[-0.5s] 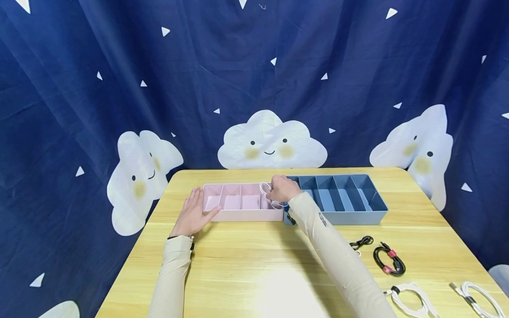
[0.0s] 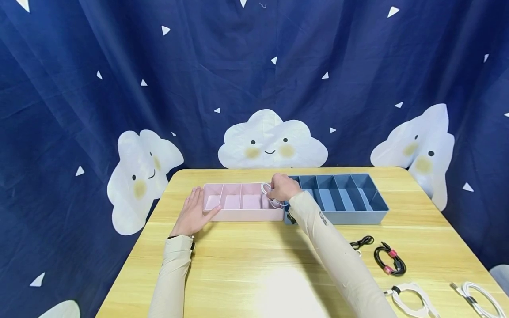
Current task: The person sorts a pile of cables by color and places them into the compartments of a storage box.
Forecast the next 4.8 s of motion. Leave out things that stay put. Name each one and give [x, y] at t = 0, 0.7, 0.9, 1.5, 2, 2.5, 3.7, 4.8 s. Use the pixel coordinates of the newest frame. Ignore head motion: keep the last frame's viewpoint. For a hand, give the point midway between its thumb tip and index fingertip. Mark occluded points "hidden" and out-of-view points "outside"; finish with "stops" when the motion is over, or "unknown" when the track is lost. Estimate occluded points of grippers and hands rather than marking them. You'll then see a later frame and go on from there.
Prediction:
right hand: [271, 195] [270, 192] [270, 188] [279, 185] [287, 184] [296, 184] [327, 189] [360, 201]

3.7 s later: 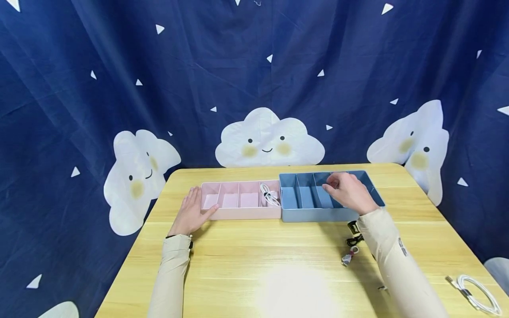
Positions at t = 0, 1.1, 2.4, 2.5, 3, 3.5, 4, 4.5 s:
right hand: [324, 186] [356, 198] [378, 229] [379, 231] [380, 242] [383, 251] [382, 260] [384, 262]

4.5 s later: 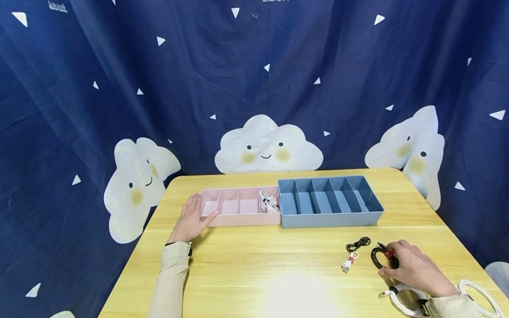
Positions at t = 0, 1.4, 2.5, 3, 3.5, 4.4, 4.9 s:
coiled black cable with red straps: [385, 257] [384, 255] [387, 250] [387, 249] [386, 245] [379, 236] [375, 231]
right hand: [383, 266] [385, 263] [388, 258] [388, 256] [386, 252] [380, 243] [375, 237]

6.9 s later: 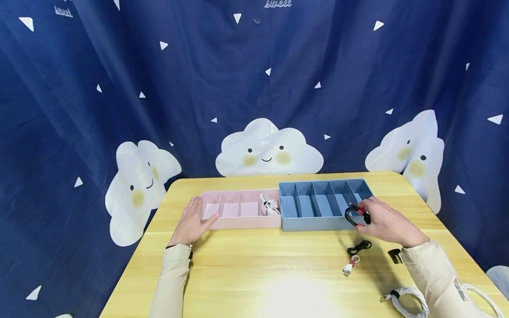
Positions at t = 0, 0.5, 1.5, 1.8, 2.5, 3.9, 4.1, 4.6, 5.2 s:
coiled black cable with red straps: [357, 215] [354, 213] [343, 205] [341, 203] [335, 199] [320, 191] [318, 190] [312, 189] [307, 189]
right hand: [358, 219] [353, 217] [344, 208] [341, 206] [335, 201] [320, 195] [318, 193] [313, 193] [309, 196]

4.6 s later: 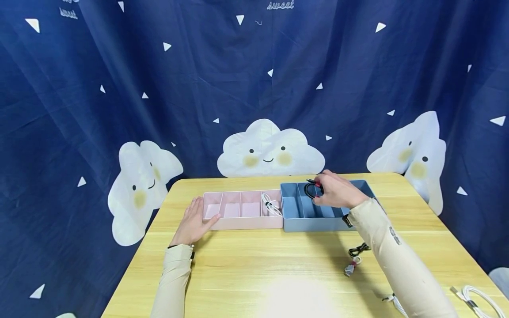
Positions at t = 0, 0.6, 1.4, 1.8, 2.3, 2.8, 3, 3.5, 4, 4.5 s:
coiled black cable with red straps: [314, 190] [309, 190] [303, 191] [301, 192] [299, 193] [298, 194] stops
right hand: [315, 194] [311, 196] [304, 197] [303, 199] [301, 199] [299, 200] stops

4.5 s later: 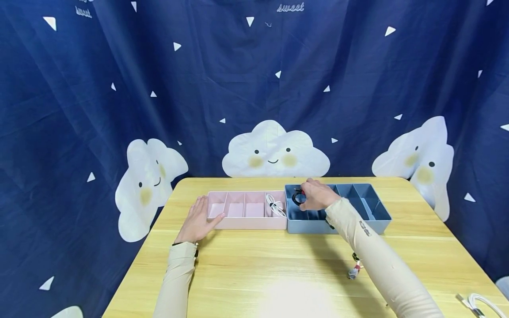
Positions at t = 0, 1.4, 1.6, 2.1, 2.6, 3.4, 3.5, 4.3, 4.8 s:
coiled black cable with red straps: [301, 197] [294, 213] stops
right hand: [302, 203] [298, 202] [298, 202] [300, 200] [304, 200] [319, 203] [323, 203] [363, 214] [391, 227]

